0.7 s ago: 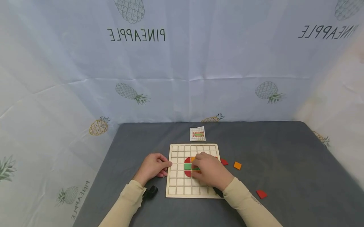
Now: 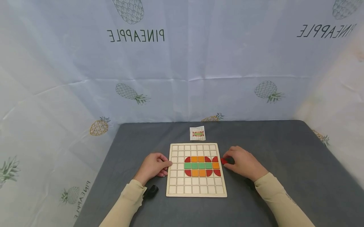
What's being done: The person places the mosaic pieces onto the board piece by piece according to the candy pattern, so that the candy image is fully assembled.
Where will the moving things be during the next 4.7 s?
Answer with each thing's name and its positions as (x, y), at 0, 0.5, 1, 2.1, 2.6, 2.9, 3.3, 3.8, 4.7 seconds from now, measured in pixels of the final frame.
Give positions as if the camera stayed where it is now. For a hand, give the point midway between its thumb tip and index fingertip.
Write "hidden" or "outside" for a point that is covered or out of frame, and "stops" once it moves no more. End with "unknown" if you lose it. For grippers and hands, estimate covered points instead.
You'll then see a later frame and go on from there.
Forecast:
red quarter-circle tile: (224, 162) (223, 161) (208, 158) (179, 158) stops
right hand: (225, 165) (223, 164) (208, 162) (178, 162) (180, 162) (181, 163) (181, 163) (204, 161) (240, 169)

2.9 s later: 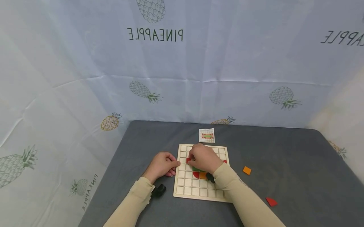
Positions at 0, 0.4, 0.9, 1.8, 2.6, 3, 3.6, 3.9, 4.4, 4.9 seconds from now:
orange square tile: (247, 170) (247, 170) (247, 170) (247, 171) (218, 163) (197, 163) (189, 167) stops
right hand: (190, 164) (190, 164) (213, 164) (250, 175) (220, 167) (199, 167) (191, 171) (190, 170) (194, 170) (240, 185)

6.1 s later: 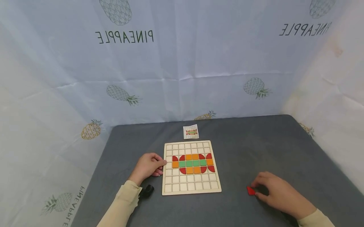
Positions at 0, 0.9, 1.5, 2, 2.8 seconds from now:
red quarter-circle tile: (251, 190) (236, 182) (235, 181) (224, 173) hidden
right hand: (255, 198) (237, 187) (236, 187) (224, 178) unknown

